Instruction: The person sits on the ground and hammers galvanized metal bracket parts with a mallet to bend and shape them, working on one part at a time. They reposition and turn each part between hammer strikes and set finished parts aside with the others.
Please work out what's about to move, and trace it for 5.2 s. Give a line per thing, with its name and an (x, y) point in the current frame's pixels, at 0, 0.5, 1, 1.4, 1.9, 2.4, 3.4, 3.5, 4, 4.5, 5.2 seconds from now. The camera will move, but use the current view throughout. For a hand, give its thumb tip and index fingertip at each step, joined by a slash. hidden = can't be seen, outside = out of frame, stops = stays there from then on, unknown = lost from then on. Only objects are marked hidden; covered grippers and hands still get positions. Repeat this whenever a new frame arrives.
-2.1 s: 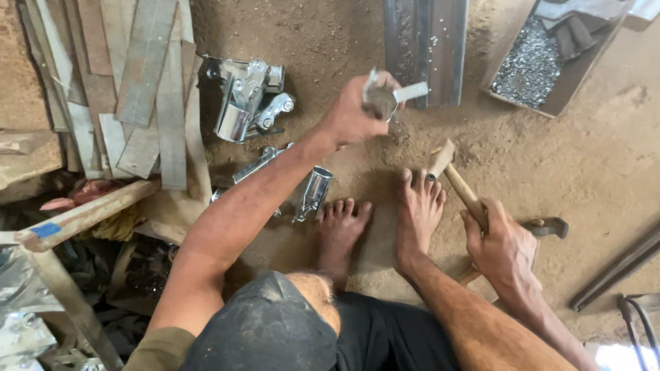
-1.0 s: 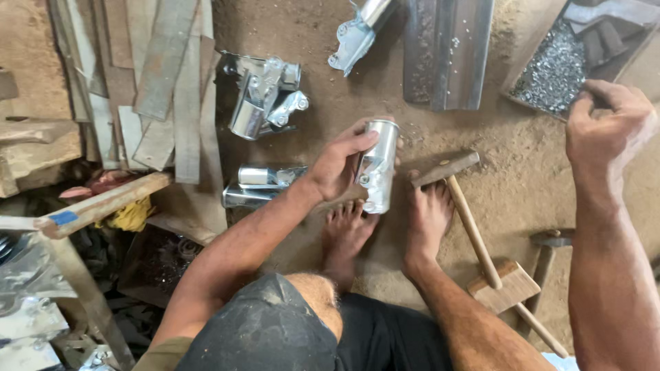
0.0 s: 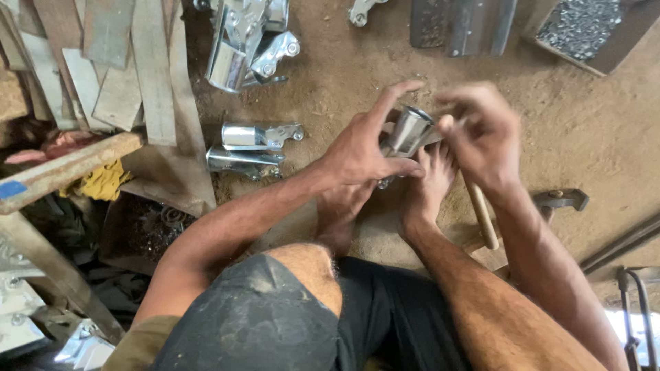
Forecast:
wooden-handled steel hammer: (476, 201) (476, 201) (476, 201) (476, 201) (502, 156) (511, 101) outside outside (467, 155) (468, 161) (468, 161)
galvanized tubular bracket: (405, 139) (416, 141) (417, 140) (414, 128) (431, 84) (425, 74) (429, 69) (429, 70) (418, 76) (391, 89) (402, 104)
left hand: (426, 176)/(420, 91) (403, 114)/(441, 99) (391, 120)/(427, 98) (416, 138)/(423, 92) (432, 91)/(434, 41) (432, 85)/(437, 30) (434, 81)/(444, 24) (436, 80)/(444, 24) (422, 94)/(422, 23) (397, 132)/(394, 55) (417, 115)/(421, 64)
right hand: (439, 117)/(447, 99) (438, 142)/(441, 130) (426, 132)/(436, 119) (444, 142)/(460, 116) (421, 155)/(422, 131) (427, 152)/(429, 131) (423, 156)/(426, 136) (419, 155)/(422, 134) (487, 183)/(498, 175) (415, 167)/(417, 146) (419, 158)/(419, 130)

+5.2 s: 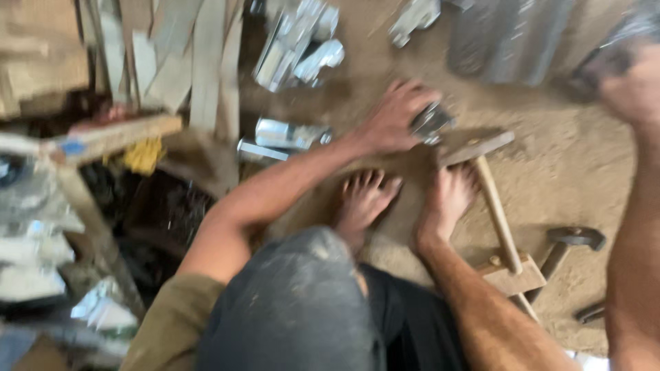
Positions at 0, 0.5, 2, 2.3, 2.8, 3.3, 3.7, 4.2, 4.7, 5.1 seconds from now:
wooden-handled steel hammer: (489, 185) (489, 185) (483, 165) (504, 177) (577, 142) (553, 114) (579, 141) (584, 187) (567, 97) (567, 101)
galvanized tubular bracket: (431, 122) (441, 112) (441, 88) (446, 68) (440, 83) (440, 80) (442, 80) (443, 78) stops
left hand: (443, 134)/(455, 87) (463, 140)/(474, 66) (459, 102)/(463, 79) (455, 82)/(464, 59) (444, 97)/(450, 76) (438, 94)/(448, 74) (440, 93)/(451, 74) (439, 95)/(451, 72) (436, 93)/(448, 71) (445, 97)/(455, 72)
right hand: (438, 176)/(443, 149) (453, 146)/(465, 136) (477, 186)/(503, 172) (498, 231)/(513, 221) (539, 199)/(540, 205) (527, 199)/(534, 208) (530, 202)/(541, 185) (458, 179)/(462, 154) (507, 152)/(526, 136) (509, 159)/(528, 143)

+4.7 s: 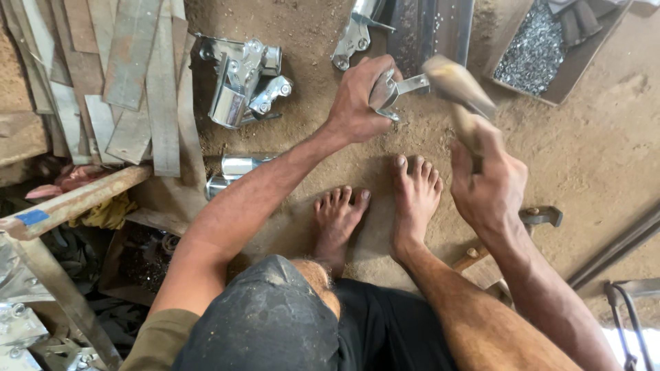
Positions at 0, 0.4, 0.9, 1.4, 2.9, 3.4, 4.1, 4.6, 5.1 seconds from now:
wooden-handled steel hammer: (463, 105) (458, 110) (479, 161) (458, 203) (458, 203) (458, 203) (458, 203) (442, 182) (495, 151)
galvanized tubular bracket: (234, 91) (234, 91) (234, 91) hidden (384, 159) (392, 166) (393, 158) (399, 122) (403, 113)
left hand: (385, 108)/(390, 88) (393, 110)/(396, 88) (391, 110)/(399, 90) outside (397, 168)/(385, 107) (381, 142)/(406, 119) (397, 164)/(402, 124) (401, 125)/(402, 85) (407, 116)/(404, 76)
right hand: (456, 151)/(469, 135) (458, 157)/(471, 140) (474, 195)/(484, 198) (516, 84)/(523, 67) (407, 146)/(409, 131) (407, 157)/(412, 151) (406, 152)/(412, 143) (421, 191)/(427, 171) (407, 179)/(406, 159)

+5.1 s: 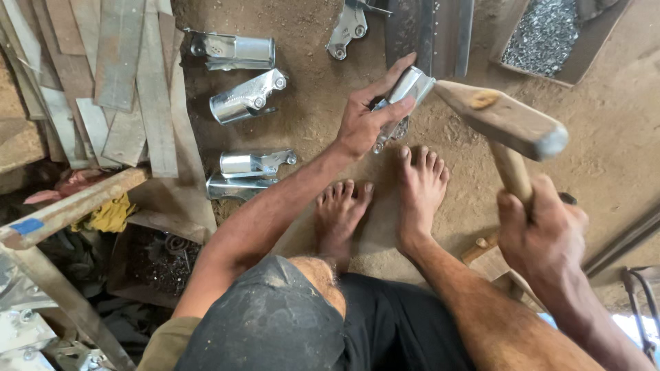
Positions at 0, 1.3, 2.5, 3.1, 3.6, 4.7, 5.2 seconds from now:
wooden-handled steel hammer: (502, 139) (638, 193) (461, 183) (461, 183) (461, 183) (487, 150) (499, 127)
galvanized tubular bracket: (404, 101) (405, 94) (379, 116) (374, 139) (374, 132) (384, 80) (385, 84)
left hand: (408, 104)/(405, 62) (419, 97)/(421, 49) (387, 164)/(380, 89) (393, 151)/(400, 106) (379, 134)/(394, 98) (395, 86)/(395, 70) (390, 92)/(392, 75)
right hand: (412, 169)/(410, 149) (409, 168)/(408, 144) (410, 170)/(406, 136) (429, 98)/(437, 92) (380, 118)/(382, 105) (491, 207)/(505, 197) (502, 179)/(504, 180)

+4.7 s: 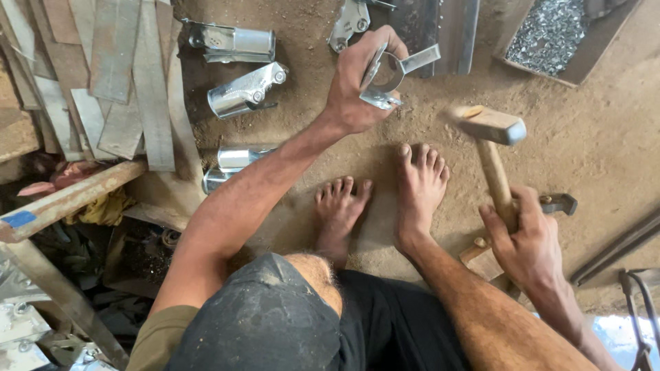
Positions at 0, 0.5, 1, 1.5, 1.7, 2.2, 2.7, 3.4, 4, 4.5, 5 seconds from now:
wooden-handled steel hammer: (489, 149) (502, 126) (483, 90) (517, 150) (491, 107) (458, 94) (447, 181) stops
galvanized tubular bracket: (245, 91) (245, 91) (245, 91) (245, 91) (245, 91) (245, 91) (262, 100) (293, 118) (372, 164) (369, 146) (376, 148)
left hand: (397, 82)/(398, 66) (392, 88)/(394, 71) (394, 83)/(396, 68) (397, 84)/(395, 68) (393, 88)/(394, 68) (396, 82)/(396, 63) (285, 41)/outside (320, 148)/(300, 84) (384, 147)/(390, 120) (397, 163)/(384, 109) (403, 173)/(389, 111)
right hand: (491, 207)/(505, 197) (503, 179)/(506, 180) (497, 172)/(506, 186) (499, 175)/(501, 181) (510, 177)/(526, 183) (466, 156)/(477, 149) (542, 87)/(544, 83) (594, 60)/(587, 37) (421, 76)/(433, 68) (423, 79)/(429, 66) (423, 81)/(437, 64)

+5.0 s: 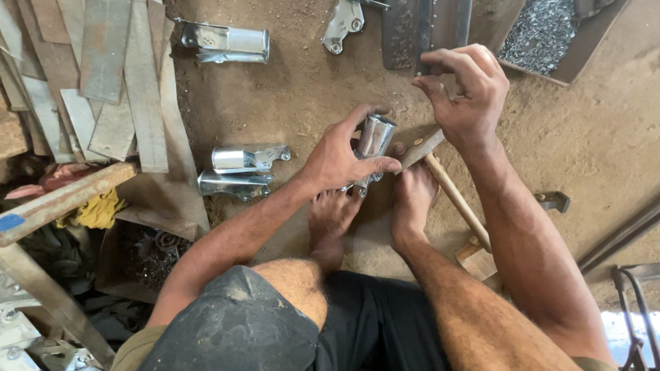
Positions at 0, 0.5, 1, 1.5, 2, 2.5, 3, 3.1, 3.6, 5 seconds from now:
wooden-handled steel hammer: (441, 179) (441, 179) (441, 179) (441, 179) (451, 168) (469, 122) (519, 160) (494, 140) (603, 228) (454, 180)
galvanized tubular bracket: (371, 147) (404, 185) (399, 155) (398, 148) (401, 101) (395, 97) (401, 93) (401, 92) (403, 88) (374, 102)
left hand: (398, 172)/(384, 110) (393, 128)/(410, 136) (380, 134)/(409, 113) (403, 154)/(406, 109) (407, 107)/(403, 60) (406, 103)/(402, 59) (410, 99)/(408, 52) (407, 102)/(405, 57) (411, 96)/(413, 52) (375, 135)/(365, 71)
right hand: (417, 81)/(431, 64) (417, 177)/(419, 164) (409, 152)/(417, 140) (417, 152)/(425, 132) (412, 165)/(409, 139) (408, 167)/(405, 146) (404, 167)/(405, 149) (405, 166)/(405, 148) (406, 165)/(406, 142) (529, 48)/(522, 52)

